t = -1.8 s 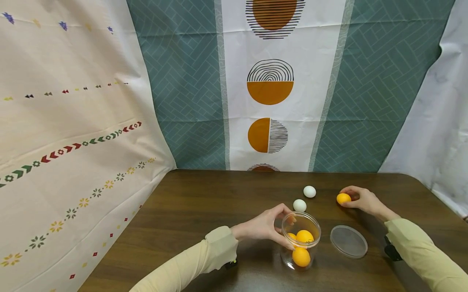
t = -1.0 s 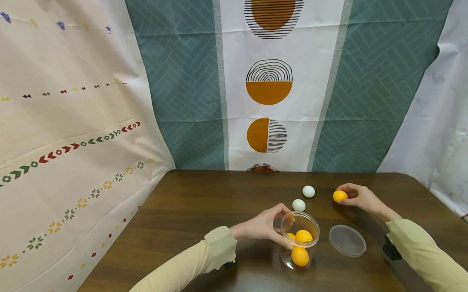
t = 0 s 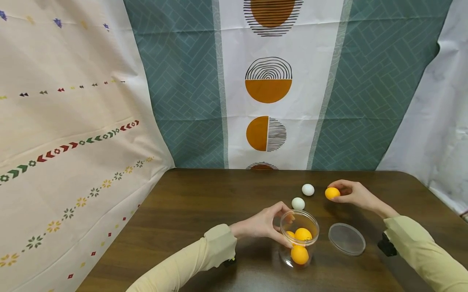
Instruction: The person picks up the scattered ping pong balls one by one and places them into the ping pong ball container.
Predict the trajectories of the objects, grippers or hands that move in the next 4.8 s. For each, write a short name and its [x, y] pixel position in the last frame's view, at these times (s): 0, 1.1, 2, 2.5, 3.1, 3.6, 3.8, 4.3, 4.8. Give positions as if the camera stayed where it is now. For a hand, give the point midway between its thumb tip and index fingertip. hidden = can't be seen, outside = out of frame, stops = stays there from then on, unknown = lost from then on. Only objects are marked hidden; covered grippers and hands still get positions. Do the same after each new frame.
orange ping pong ball: [332, 194] [321, 191] [313, 194] [308, 195] [304, 199] [303, 205] [303, 206] [302, 210] [301, 212]
right hand: [329, 194] [318, 192] [310, 194] [306, 195] [303, 201] [301, 206] [301, 208] [301, 212] [300, 213]

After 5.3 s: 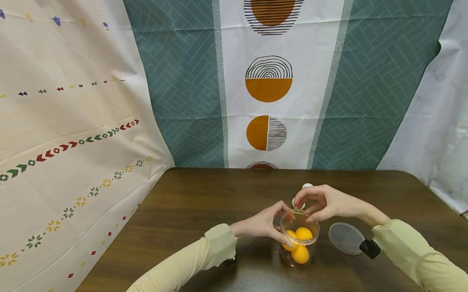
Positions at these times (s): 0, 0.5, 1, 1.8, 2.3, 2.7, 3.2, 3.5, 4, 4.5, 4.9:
right hand: [301, 213] [301, 212] [301, 208] [309, 191] [313, 185] [316, 182] [316, 182] [315, 183] [315, 186] stops

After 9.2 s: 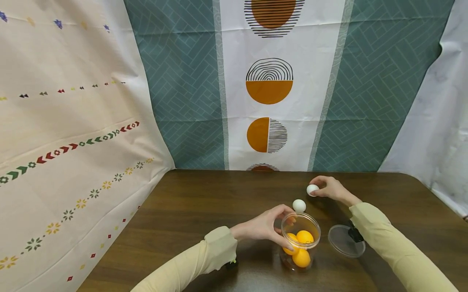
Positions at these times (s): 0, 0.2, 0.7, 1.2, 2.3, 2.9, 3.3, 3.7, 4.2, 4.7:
white ping pong ball: [312, 191] [313, 190] [311, 191] [312, 188] [310, 188] [306, 188] [304, 191] [305, 200] [307, 209] [307, 211]
right hand: [310, 190] [309, 189] [308, 189] [310, 187] [308, 186] [305, 187] [304, 191] [305, 199] [306, 208] [306, 210]

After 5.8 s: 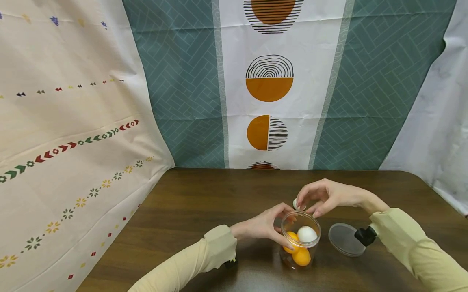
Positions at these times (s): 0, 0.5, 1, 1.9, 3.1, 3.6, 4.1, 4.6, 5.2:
right hand: [306, 210] [305, 209] [307, 204] [307, 195] [302, 192] [299, 193] [298, 194] [297, 198] [297, 199]

